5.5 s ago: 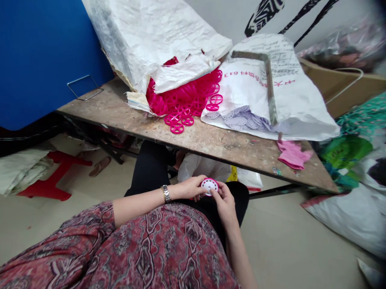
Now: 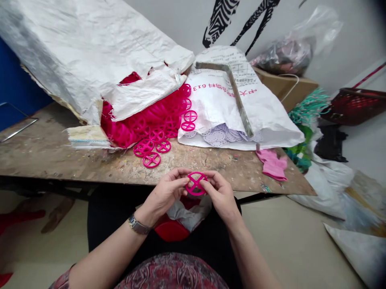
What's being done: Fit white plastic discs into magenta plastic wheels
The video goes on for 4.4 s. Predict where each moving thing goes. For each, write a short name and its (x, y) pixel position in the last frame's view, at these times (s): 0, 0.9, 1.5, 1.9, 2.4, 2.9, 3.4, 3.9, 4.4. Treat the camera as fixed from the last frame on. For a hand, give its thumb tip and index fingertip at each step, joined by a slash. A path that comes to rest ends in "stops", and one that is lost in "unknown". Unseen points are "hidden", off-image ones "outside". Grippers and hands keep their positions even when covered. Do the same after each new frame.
magenta plastic wheel: (196, 184) (190, 173) (190, 173) (189, 172) (190, 173) (198, 181) (197, 183) (199, 186) (203, 193)
white perforated plastic disc: hidden hidden hidden (220, 137) (213, 163) (206, 179) (205, 184) (201, 188) (202, 197)
left hand: (190, 179)/(191, 172) (187, 172)/(188, 173) (187, 172)/(187, 173) (187, 171)/(187, 172) (188, 175)/(190, 173) (191, 189)/(201, 183) (198, 186)/(198, 173) (199, 189)/(201, 183) (201, 192)/(201, 197)
right hand: (200, 180)/(200, 177) (207, 139)/(215, 134) (206, 142)/(209, 140) (216, 137)/(214, 138) (218, 162)/(220, 163) (210, 176)/(210, 178) (210, 180)/(212, 183) (205, 185)/(209, 175) (204, 193)/(204, 193)

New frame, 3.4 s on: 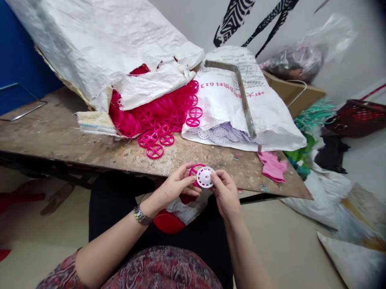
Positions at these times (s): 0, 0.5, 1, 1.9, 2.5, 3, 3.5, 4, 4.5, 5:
magenta plastic wheel: (198, 175) (200, 179) (203, 185) (208, 207) (210, 210) (213, 207) (200, 192) hidden hidden hidden
white perforated plastic disc: (206, 177) (201, 180) (202, 188) (207, 210) (210, 213) (213, 208) (200, 193) hidden hidden hidden
magenta plastic wheel: (193, 122) (193, 122) (193, 122) (193, 122) (193, 122) (193, 122) (193, 122) (194, 123) (201, 146) (203, 165)
left hand: (199, 177)/(199, 166) (199, 180)/(201, 176) (201, 183)/(201, 188) (211, 211)/(206, 210) (214, 220)/(213, 207) (215, 214)/(215, 205) (196, 175)/(198, 162) (193, 129)/(192, 127) (197, 153)/(199, 154) (200, 171)/(201, 155)
right hand: (211, 173)/(212, 177) (206, 177)/(210, 169) (204, 184)/(204, 185) (212, 201)/(209, 204) (215, 213)/(213, 207) (217, 210)/(214, 205) (203, 192)/(201, 189) (199, 201)/(194, 196) (211, 188)/(207, 179) (208, 159)/(207, 159)

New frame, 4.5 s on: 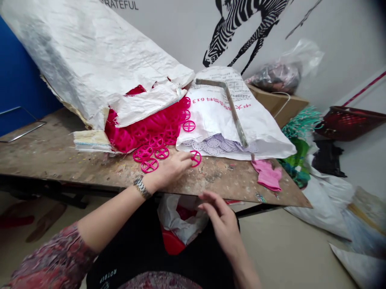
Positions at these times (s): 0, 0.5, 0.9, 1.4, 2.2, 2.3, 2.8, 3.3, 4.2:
magenta plastic wheel: (194, 158) (196, 177) (188, 171) (187, 172) (188, 176) (191, 178) (194, 187) (196, 190) (197, 187)
white perforated plastic disc: hidden hidden hidden hidden (200, 175) (197, 179) (194, 188) (196, 194) (197, 188)
left hand: (190, 166)/(193, 166) (193, 184)/(194, 168) (190, 170)/(190, 169) (189, 170)/(188, 170) (193, 177)/(194, 170) (195, 180)/(196, 173) (194, 190)/(198, 182) (195, 194)/(198, 194) (196, 192)/(199, 185)
right hand: (206, 202)/(202, 192) (201, 172)/(201, 171) (211, 158)/(209, 159) (209, 150)/(216, 149) (204, 173)/(207, 176) (202, 176)/(204, 179) (198, 187)/(198, 183) (200, 191)/(200, 193) (198, 191)/(199, 186)

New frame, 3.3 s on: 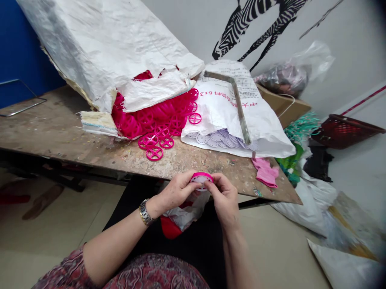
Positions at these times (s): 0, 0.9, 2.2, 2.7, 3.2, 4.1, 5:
magenta plastic wheel: (155, 153) (155, 153) (155, 152) (193, 174) (199, 163) (191, 160) (196, 167)
white perforated plastic disc: hidden hidden hidden hidden hidden (219, 137) (202, 166)
left hand: (201, 183)/(203, 183) (202, 181)/(204, 175) (160, 157)/(159, 159) (192, 183)/(195, 183) (191, 158)/(195, 164) (192, 158)/(191, 158) (198, 167)/(198, 162)
right hand: (205, 180)/(205, 182) (203, 180)/(204, 176) (192, 202)/(188, 196) (199, 170)/(200, 165) (206, 166)/(204, 163) (221, 140)/(217, 138) (205, 165)/(209, 169)

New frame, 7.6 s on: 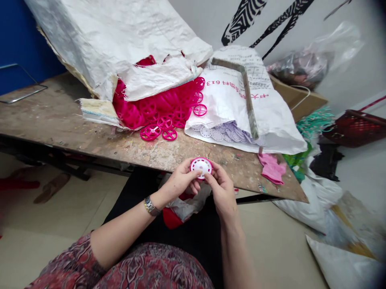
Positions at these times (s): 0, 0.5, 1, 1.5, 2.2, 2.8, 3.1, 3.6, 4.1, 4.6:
magenta plastic wheel: (201, 167) (193, 196) hidden hidden hidden hidden hidden hidden hidden hidden
white perforated plastic disc: (201, 169) (192, 197) hidden hidden hidden hidden hidden hidden hidden hidden
magenta plastic wheel: (169, 134) (169, 134) (171, 135) (199, 162) (195, 159) (192, 153) (192, 152) (192, 152) (198, 158) (203, 165)
white perforated plastic disc: hidden hidden hidden hidden hidden hidden (211, 131) (211, 148) (205, 159) (203, 168)
left hand: (204, 170)/(203, 163) (188, 156)/(190, 150) (172, 139)/(172, 140) (195, 159)/(192, 162) (195, 157)/(196, 158) (195, 150)/(193, 150) (194, 150)/(192, 150) (195, 152)/(194, 149) (200, 160)/(201, 155) (204, 166)/(207, 163)
right hand: (205, 172)/(206, 161) (199, 198)/(194, 190) (199, 198)/(196, 190) (208, 166)/(210, 154) (206, 164)/(196, 156) (205, 132)/(212, 132) (208, 131)/(211, 131) (212, 149)/(217, 151) (209, 158)/(209, 157) (207, 164)/(206, 163)

